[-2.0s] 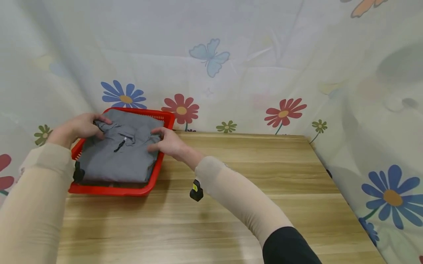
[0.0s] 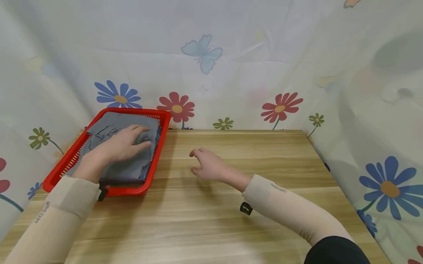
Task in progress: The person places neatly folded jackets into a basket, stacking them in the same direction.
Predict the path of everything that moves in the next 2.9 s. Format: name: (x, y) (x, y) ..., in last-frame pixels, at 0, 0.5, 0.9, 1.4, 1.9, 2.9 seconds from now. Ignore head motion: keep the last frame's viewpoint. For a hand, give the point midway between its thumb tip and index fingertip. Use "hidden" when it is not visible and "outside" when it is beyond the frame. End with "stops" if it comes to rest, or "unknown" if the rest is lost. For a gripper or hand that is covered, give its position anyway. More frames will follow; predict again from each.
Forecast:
left hand: (148, 138) (161, 152) (160, 157) (174, 157) (190, 158) (198, 160)
right hand: (187, 162) (198, 164) (202, 165) (208, 164) (214, 156) (215, 159)

